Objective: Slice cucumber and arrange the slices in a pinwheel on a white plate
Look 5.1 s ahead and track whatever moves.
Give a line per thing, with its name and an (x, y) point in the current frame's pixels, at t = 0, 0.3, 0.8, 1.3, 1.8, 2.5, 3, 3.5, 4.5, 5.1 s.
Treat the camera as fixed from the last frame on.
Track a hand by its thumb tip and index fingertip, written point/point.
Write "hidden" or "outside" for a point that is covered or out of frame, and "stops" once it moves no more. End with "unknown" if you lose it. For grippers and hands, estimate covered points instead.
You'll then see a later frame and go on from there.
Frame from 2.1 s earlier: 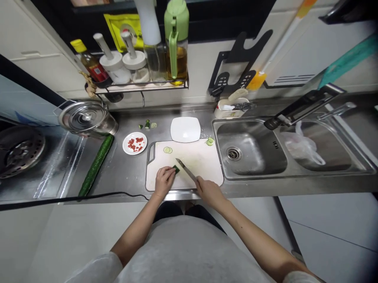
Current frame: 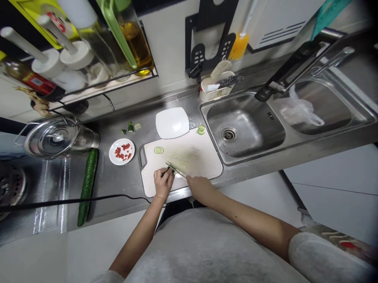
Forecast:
kitchen knife: (180, 171) (180, 170) (181, 171) (178, 169) (183, 169) (197, 171) (201, 168) (198, 163) (182, 174) (182, 176)
thin cucumber slice: hidden hidden hidden hidden hidden (178, 163) (162, 151) stops
left hand: (171, 173)/(172, 170) (171, 173)/(172, 169) (171, 172)/(172, 169) (171, 172)/(172, 169) (169, 172)/(167, 167) (175, 163)/(175, 162) (161, 150)/(160, 148) (155, 157)/(156, 155) (171, 173)/(172, 169) (170, 173)/(172, 170)
right hand: (194, 185)/(190, 183) (195, 183)/(190, 182) (195, 183)/(190, 182) (191, 180)/(187, 178) (191, 178)/(193, 177) (207, 180)/(205, 168) (214, 180)/(212, 173) (207, 174)/(207, 172) (191, 184)/(193, 184) (193, 189)/(192, 185)

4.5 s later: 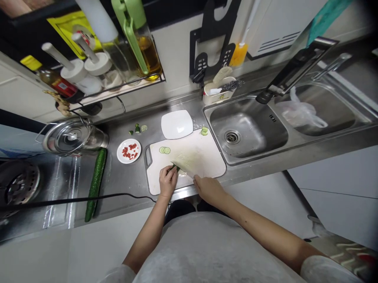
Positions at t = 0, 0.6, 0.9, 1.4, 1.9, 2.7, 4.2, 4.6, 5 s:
kitchen knife: (187, 172) (186, 174) (185, 173) (184, 171) (183, 171) (183, 169) (190, 166) (197, 170) (200, 164)
thin cucumber slice: hidden hidden hidden hidden hidden hidden (182, 161) (179, 165) (173, 154)
left hand: (175, 171)/(177, 168) (175, 171)/(177, 169) (175, 171)/(177, 169) (175, 171)/(177, 169) (175, 171)/(177, 169) (176, 171)/(177, 168) (170, 167)/(168, 162) (182, 164)/(183, 162) (173, 154)/(174, 154)
right hand: (195, 181)/(197, 182) (197, 187)/(196, 183) (200, 186)/(196, 184) (198, 183)/(193, 182) (198, 183)/(193, 182) (197, 181)/(193, 180) (202, 175)/(200, 166) (207, 176)/(202, 164) (213, 173)/(211, 164)

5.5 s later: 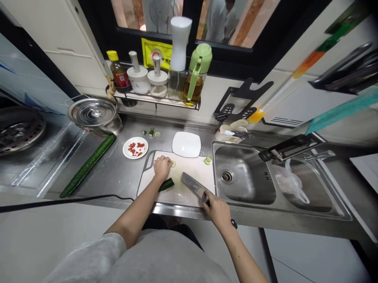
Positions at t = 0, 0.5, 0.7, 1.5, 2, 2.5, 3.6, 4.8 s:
kitchen knife: (196, 188) (193, 186) (186, 187) (180, 191) (179, 192) (179, 189) (179, 187) (176, 184)
left hand: (172, 162)/(170, 162) (167, 177)/(168, 176) (169, 184)/(172, 181) stops
right hand: (205, 200)/(205, 192) (198, 196)/(198, 195) (192, 197)/(192, 198) (186, 202)/(187, 203) (185, 208)/(185, 204) (188, 206)/(184, 204) (185, 203)/(183, 201) (183, 199)/(180, 198)

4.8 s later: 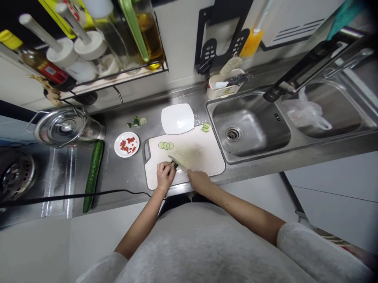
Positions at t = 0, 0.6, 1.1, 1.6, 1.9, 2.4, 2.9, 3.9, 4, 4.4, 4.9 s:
kitchen knife: (181, 165) (193, 166) (201, 166) (204, 162) (204, 160) (193, 163) (186, 171) (185, 169) (184, 169) (183, 170) (181, 166)
thin cucumber slice: hidden (180, 159) (186, 157) (173, 147) stops
left hand: (172, 167)/(174, 165) (174, 159)/(174, 154) (183, 155)/(183, 156) (169, 145)/(171, 146) (163, 144)/(165, 143) (175, 169)/(176, 163) stops
right hand: (192, 177)/(190, 175) (202, 176)/(200, 164) (211, 176)/(209, 164) (214, 173)/(215, 165) (214, 171)/(213, 166) (201, 174)/(202, 174) (196, 180)/(197, 180) (195, 187)/(194, 182) (195, 185)/(193, 181) (195, 183)/(192, 181) (194, 183)/(191, 179)

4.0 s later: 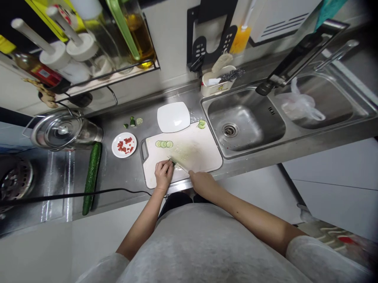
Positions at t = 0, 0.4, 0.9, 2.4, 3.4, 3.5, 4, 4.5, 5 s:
kitchen knife: (182, 165) (181, 166) (179, 163) (178, 162) (200, 158) (205, 159) (209, 155) (190, 160) (180, 166)
short cucumber piece: (170, 164) (171, 165) (170, 164) (170, 165) (166, 171) (166, 171) (166, 171) (165, 171) (167, 166)
left hand: (171, 165)/(173, 162) (172, 165)/(173, 162) (172, 165)/(173, 163) (172, 164)/(173, 162) (175, 150)/(175, 149) (173, 147)/(173, 147) (166, 146)/(167, 145) (171, 168)/(171, 161) (169, 168)/(171, 163)
right hand: (194, 180)/(191, 177) (193, 179)/(190, 177) (192, 179)/(189, 175) (188, 173)/(188, 172) (213, 167)/(211, 157) (216, 168)/(215, 158) (219, 168)/(218, 163) (198, 169)/(200, 168) (190, 176)/(192, 175)

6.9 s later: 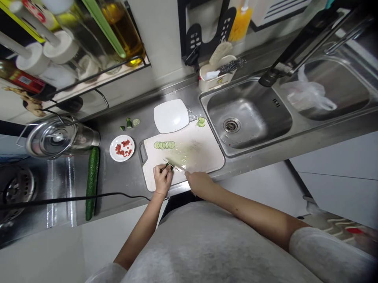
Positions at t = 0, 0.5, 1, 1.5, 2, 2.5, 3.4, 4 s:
kitchen knife: (177, 167) (178, 167) (178, 167) (176, 165) (185, 163) (197, 163) (197, 167) (194, 173)
short cucumber piece: (168, 167) (167, 167) (167, 167) (168, 167) (167, 171) (151, 162) (138, 160) (138, 160)
thin cucumber slice: hidden hidden hidden hidden (176, 158) (191, 157) (187, 163) (180, 170)
left hand: (169, 169)/(171, 167) (170, 169)/(172, 167) (170, 169)/(172, 167) (169, 169)/(171, 166) (173, 171)/(168, 165) (157, 161)/(149, 156) (176, 166)/(174, 158) (182, 172)/(181, 166)
right hand: (193, 181)/(188, 177) (192, 183)/(188, 178) (191, 180)/(188, 178) (188, 176)/(186, 175) (197, 174)/(195, 162) (209, 175)/(208, 164) (210, 172)/(204, 164) (208, 174)/(200, 168)

